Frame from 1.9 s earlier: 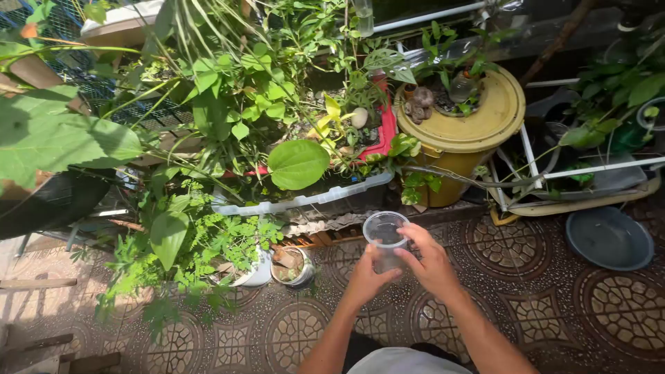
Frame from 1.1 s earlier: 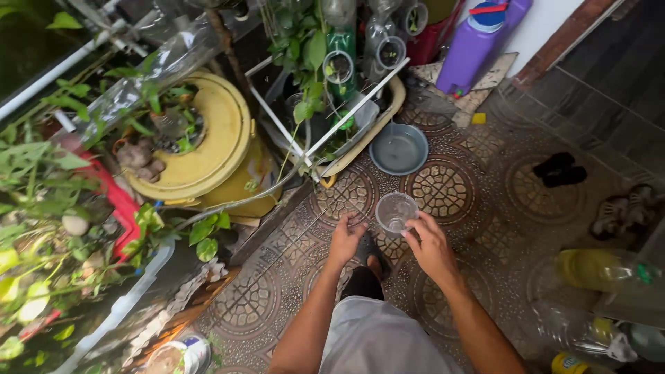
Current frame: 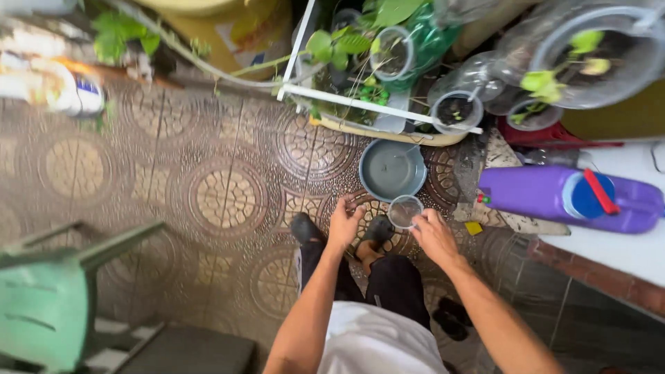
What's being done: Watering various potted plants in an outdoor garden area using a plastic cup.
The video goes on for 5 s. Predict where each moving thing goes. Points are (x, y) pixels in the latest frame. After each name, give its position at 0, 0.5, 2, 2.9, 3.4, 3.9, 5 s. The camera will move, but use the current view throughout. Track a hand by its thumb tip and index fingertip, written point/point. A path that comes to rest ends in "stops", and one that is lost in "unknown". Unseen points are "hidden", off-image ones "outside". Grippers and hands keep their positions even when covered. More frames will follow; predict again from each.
clear plastic cup: (405, 212) (388, 176) (340, 181) (12, 104) outside outside outside
left hand: (363, 207)/(352, 196) (345, 196)/(336, 191) (306, 221)/(284, 195) (35, 152)/outside outside outside outside
right hand: (410, 229)/(413, 219) (394, 181)/(394, 178) (352, 200)/(358, 195) (77, 176)/(75, 103) outside outside outside

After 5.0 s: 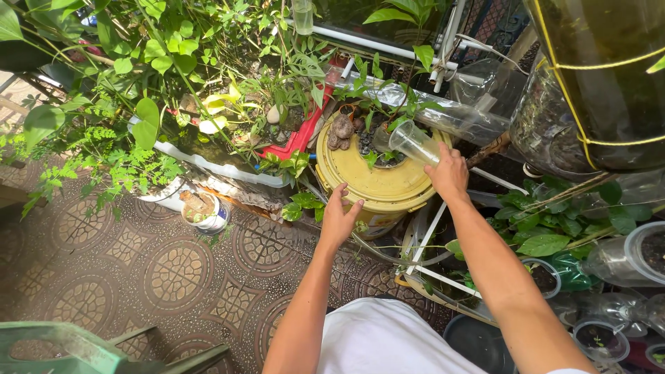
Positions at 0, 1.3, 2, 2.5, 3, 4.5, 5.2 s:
clear plastic cup: (415, 143) (351, 265) outside outside (468, 357) outside (228, 320)
left hand: (362, 202)/(345, 182) (367, 299)/(346, 267) outside/(382, 364) outside/(432, 361) outside/(416, 371) outside (252, 356)/(217, 322)
right hand: (425, 168)/(441, 141) (368, 306)/(382, 268) outside outside (473, 368)/(469, 365) outside (256, 373)/(258, 311)

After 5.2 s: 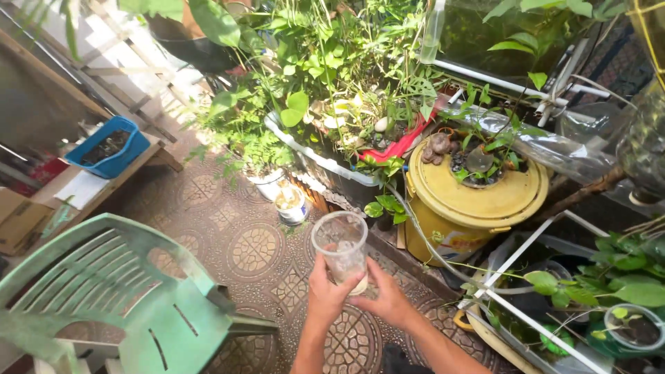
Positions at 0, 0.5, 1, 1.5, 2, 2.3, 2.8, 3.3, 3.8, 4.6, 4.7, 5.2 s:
clear plastic cup: (342, 247) (337, 159) (357, 93) (363, 86) (366, 92) (368, 95) (372, 91) (370, 89) (371, 88) (370, 81) stops
left hand: (360, 273)/(335, 245) (342, 176)/(324, 154) (313, 134)/(310, 118) (327, 95)/(321, 81) (332, 94)/(330, 79) (332, 95)/(330, 79) (329, 93)/(327, 78) (326, 92)/(323, 77) stops
right hand: (351, 298)/(361, 254) (334, 193)/(345, 168) (346, 118)/(364, 104) (352, 104)/(367, 99) (354, 102)/(367, 103) (357, 106)/(365, 106) (360, 101)/(363, 102) (357, 99)/(357, 100) (361, 95)/(360, 98) (360, 86)/(359, 91) (360, 86)/(360, 91) (362, 78)/(361, 87)

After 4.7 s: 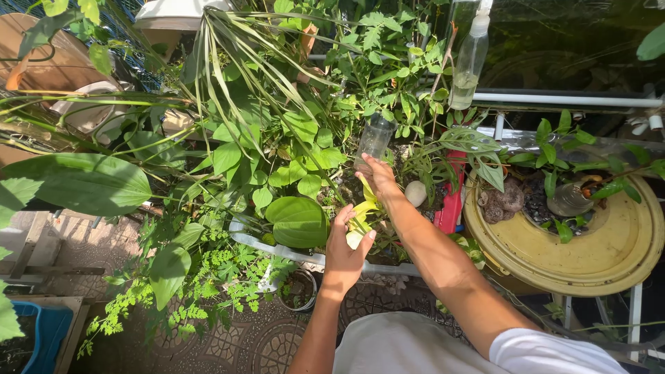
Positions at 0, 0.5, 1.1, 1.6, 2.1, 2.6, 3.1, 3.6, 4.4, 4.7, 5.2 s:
clear plastic cup: (375, 139) (374, 138) (370, 140) (377, 160) (417, 297) outside outside outside outside outside outside
left hand: (373, 234)/(349, 206) (372, 235)/(349, 208) (374, 234)/(355, 208) (372, 248)/(351, 222) (422, 346)/(392, 294) outside outside outside outside outside outside
right hand: (365, 154)/(362, 157) (366, 146)/(362, 152) (358, 159)/(363, 160) (374, 195)/(397, 171) (415, 338)/(436, 298) outside outside outside outside outside outside

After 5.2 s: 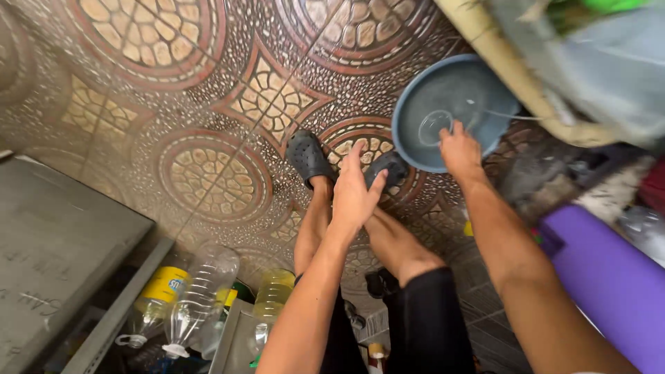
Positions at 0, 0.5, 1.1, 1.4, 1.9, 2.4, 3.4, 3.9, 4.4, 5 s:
clear plastic cup: (436, 129) (425, 116) (445, 117) (497, 208) hidden hidden hidden hidden hidden hidden
left hand: (382, 173)/(356, 140) (372, 151)/(350, 122) (373, 196)/(351, 161) (407, 277)/(377, 218) unknown
right hand: (440, 144)/(443, 134) (427, 121)/(428, 118) (447, 139)/(453, 131) (491, 250)/(507, 245) unknown

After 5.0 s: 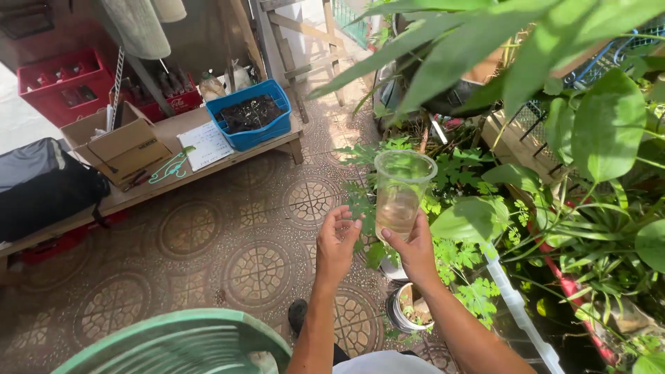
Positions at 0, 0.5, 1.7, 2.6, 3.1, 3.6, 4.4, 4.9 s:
clear plastic cup: (401, 193) (337, 79) outside outside outside outside (330, 87) (335, 179)
left hand: (359, 223)/(347, 207) (294, 99)/(291, 87) outside outside outside outside (316, 96)/(334, 86) (314, 189)/(347, 180)
right hand: (384, 231)/(399, 206) (315, 105)/(335, 92) outside outside outside unknown

